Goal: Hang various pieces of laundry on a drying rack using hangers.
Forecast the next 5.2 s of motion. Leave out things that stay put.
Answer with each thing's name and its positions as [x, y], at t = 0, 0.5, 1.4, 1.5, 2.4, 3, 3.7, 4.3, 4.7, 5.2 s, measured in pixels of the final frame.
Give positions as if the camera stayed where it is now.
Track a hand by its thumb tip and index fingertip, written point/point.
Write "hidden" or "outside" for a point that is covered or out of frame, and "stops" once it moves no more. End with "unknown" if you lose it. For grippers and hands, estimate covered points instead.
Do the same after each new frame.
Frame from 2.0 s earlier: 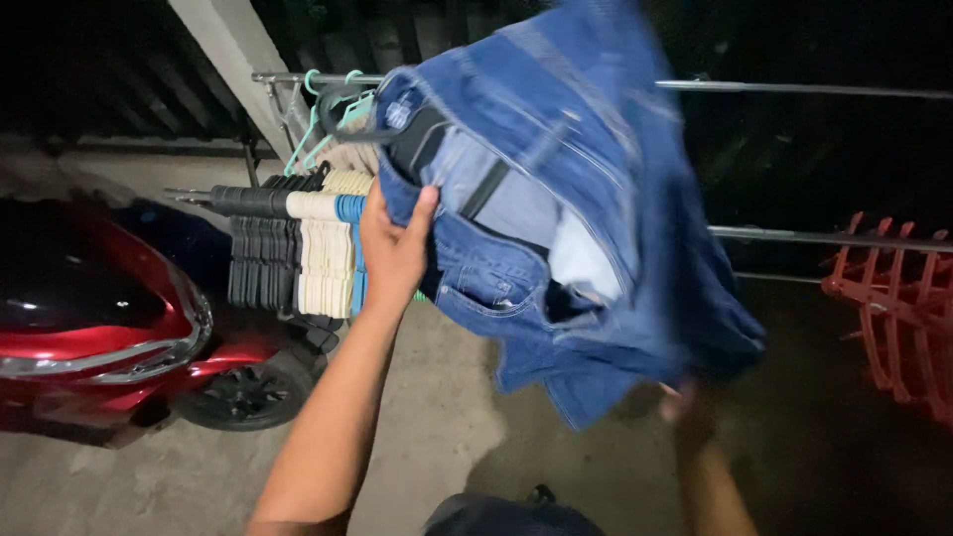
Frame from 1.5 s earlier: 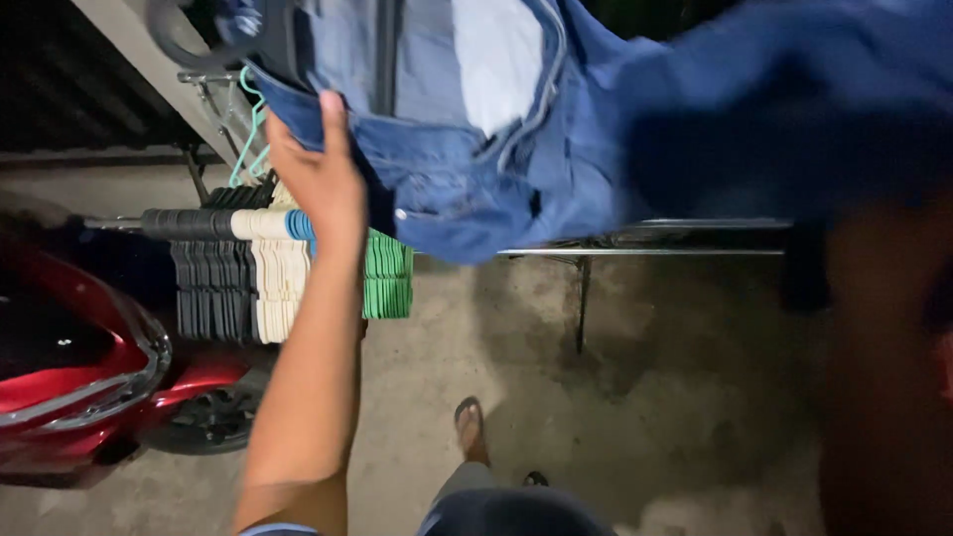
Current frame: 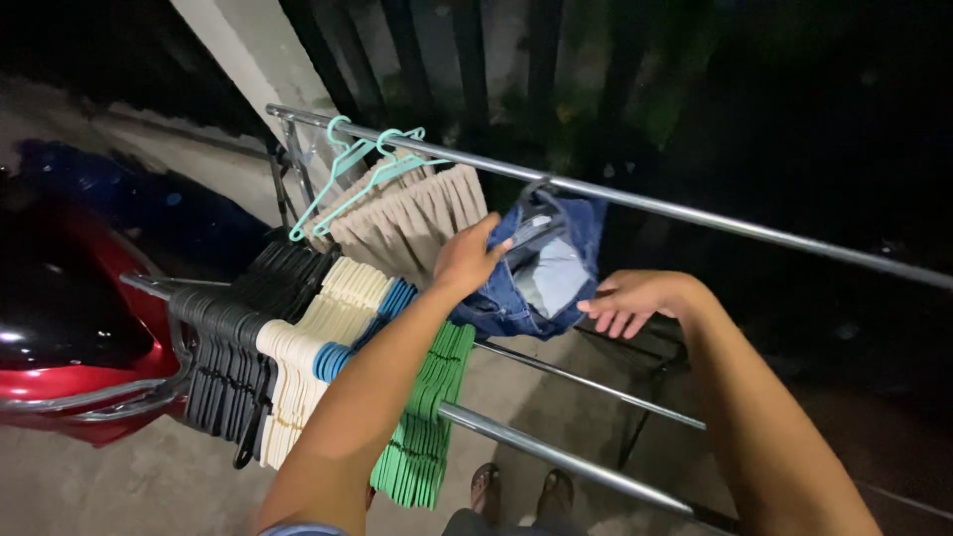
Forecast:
blue denim jeans: [539, 268] [508, 240] [496, 209] [494, 207] [513, 215] [513, 215] hidden hidden hidden hidden
black plastic hanger: [536, 220] [495, 172] [476, 161] [474, 159] [486, 160] hidden hidden hidden hidden hidden
left hand: [511, 242]/[501, 224] [487, 197]/[478, 184] [461, 189]/[451, 169] [462, 192]/[448, 175] [397, 254]/[385, 232] outside outside outside outside outside
right hand: [582, 305]/[595, 317] [567, 259]/[575, 263] [540, 257]/[549, 249] [535, 256]/[545, 248] [474, 254]/[482, 236] outside outside outside outside outside

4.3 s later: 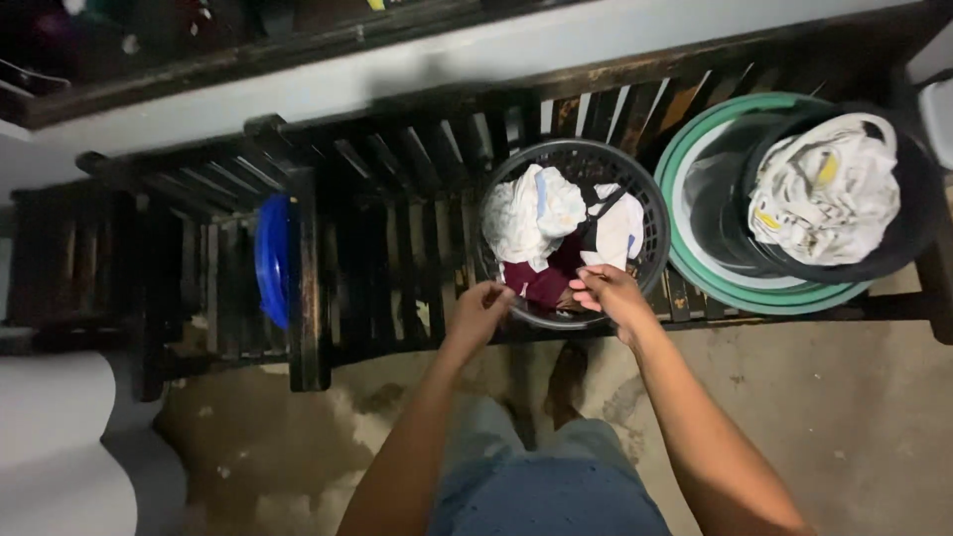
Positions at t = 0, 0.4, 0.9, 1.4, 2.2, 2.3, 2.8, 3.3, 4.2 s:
white trousers: [514, 223] [514, 223] [514, 223] [514, 223] [544, 219] [537, 218] [552, 214] [567, 204] [758, 167]
white patterned garment with blue trim: [557, 204] [557, 204] [570, 198] [591, 244] [590, 290] stops
left hand: [510, 294]/[510, 301] [531, 257]/[529, 262] [528, 246]/[523, 248] [510, 258]/[506, 262] [545, 262]/[542, 263] [526, 271]/[524, 271] [515, 259]/[513, 261] [557, 228]/[549, 190] [652, 178]/[708, 103]
right hand: [585, 274]/[579, 273] [582, 252]/[579, 257] [538, 236]/[549, 210] [585, 266]/[584, 261] [560, 223]/[583, 222] [551, 221]/[580, 227] [582, 223]/[582, 224] [586, 198]/[609, 184] [599, 277]/[622, 249]

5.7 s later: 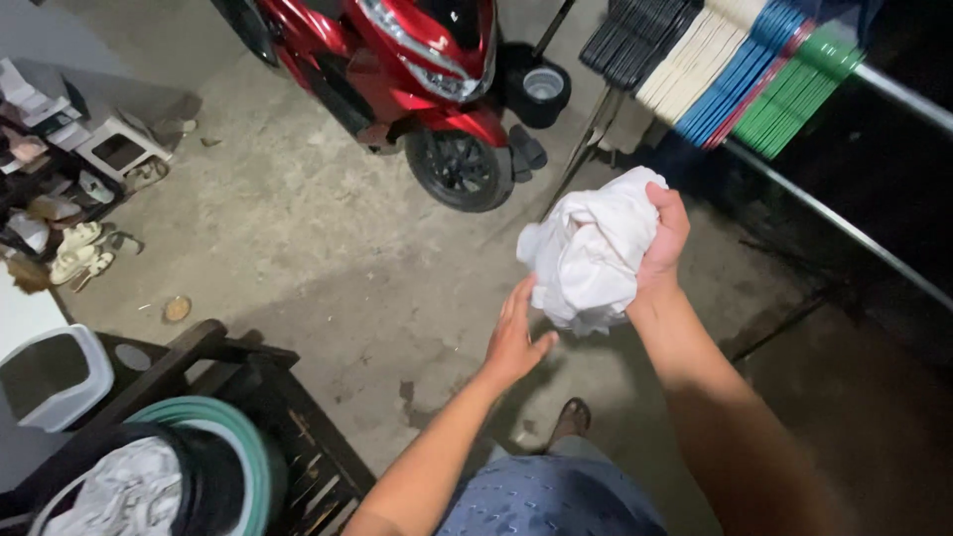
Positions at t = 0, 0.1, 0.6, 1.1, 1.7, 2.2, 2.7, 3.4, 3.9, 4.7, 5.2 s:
white trousers: [593, 250] [602, 246] [597, 263] [563, 245] [581, 234] [541, 236] [517, 237] [494, 211] [533, 215] [516, 221] [507, 242]
left hand: [554, 337]/[529, 276] [546, 310]/[527, 257] [541, 221]/[551, 202] [529, 163]/[535, 171] [458, 228]/[473, 180] [425, 207]/[458, 177] [434, 198]/[444, 199] [434, 180]/[441, 177] [468, 188]/[472, 186] [471, 197]/[472, 196] [450, 222]/[453, 222]
right hand: [654, 187]/[626, 188] [669, 183]/[636, 178] [674, 197]/[649, 205] [649, 211]/[662, 211] [662, 145]/[653, 137] [654, 163]/[643, 151] [611, 178]/[590, 157] [687, 160]/[708, 151] [670, 155]/[690, 152] [669, 135]/[684, 140] [613, 138]/[635, 147]

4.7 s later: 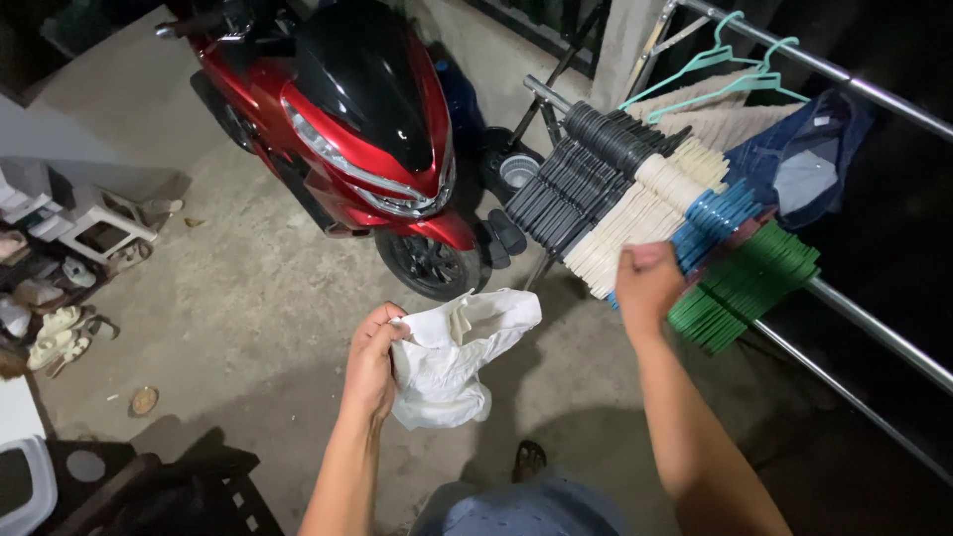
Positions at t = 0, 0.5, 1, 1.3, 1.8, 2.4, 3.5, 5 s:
white trousers: [451, 354] [439, 379] [421, 396] [409, 398] [370, 450] [296, 485] [411, 478] [377, 478]
black plastic hanger: hidden [625, 212] [602, 239] [554, 290] [446, 356] [427, 390] [526, 364] [399, 424]
left hand: [404, 328]/[405, 328] [380, 357]/[382, 358] [370, 377]/[372, 379] [364, 376]/[343, 396] [327, 428]/[328, 424] [372, 511]/[344, 507] [366, 411]/[390, 414] [311, 454]/[329, 433]
right hand: [625, 248]/[640, 254] [572, 243]/[594, 253] [556, 267]/[574, 255] [513, 302]/[535, 303] [402, 386]/[400, 390] [374, 471]/[384, 435] [485, 379]/[484, 374] [442, 386]/[445, 357]

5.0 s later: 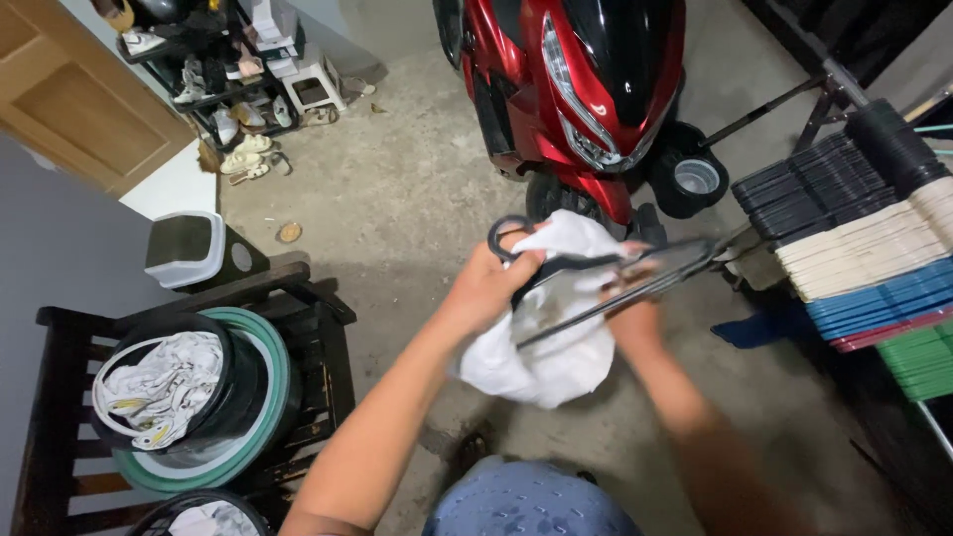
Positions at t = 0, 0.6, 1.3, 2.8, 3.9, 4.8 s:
white trousers: [543, 320] [559, 304] [550, 319] [617, 317] outside outside
black plastic hanger: [581, 283] [543, 270] [536, 272] [656, 266] hidden outside
left hand: [540, 255]/[551, 249] [507, 247]/[524, 224] [517, 248]/[532, 229] [533, 283]/[521, 256] outside outside
right hand: [607, 280]/[622, 255] [682, 303]/[653, 254] [679, 303]/[682, 275] [746, 294]/[753, 282] outside unknown

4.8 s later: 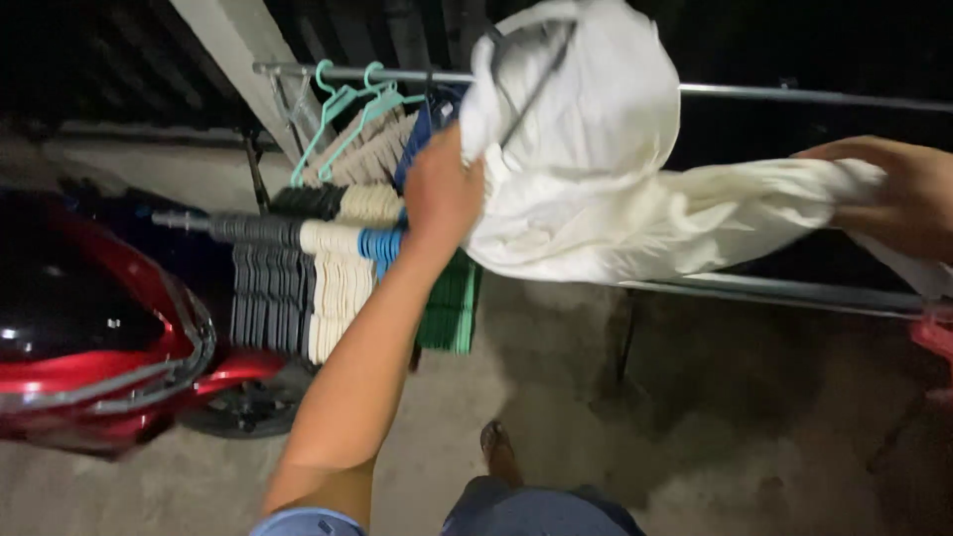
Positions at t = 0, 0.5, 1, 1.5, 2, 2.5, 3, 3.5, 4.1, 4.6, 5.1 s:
white trousers: [596, 171] [552, 151] [570, 140] [530, 143] [532, 143] [547, 128] [547, 128] [547, 128] hidden hidden hidden
black plastic hanger: [524, 82] outside outside [546, 17] [542, 25] [553, 18] [553, 18] hidden hidden hidden hidden
left hand: [479, 158]/[465, 127] [511, 118]/[498, 89] [523, 108]/[522, 82] [507, 117]/[496, 98] [510, 137]/[491, 121] [512, 148]/[494, 122] [485, 89]/[473, 71] [352, 418]/[340, 414] outside outside outside

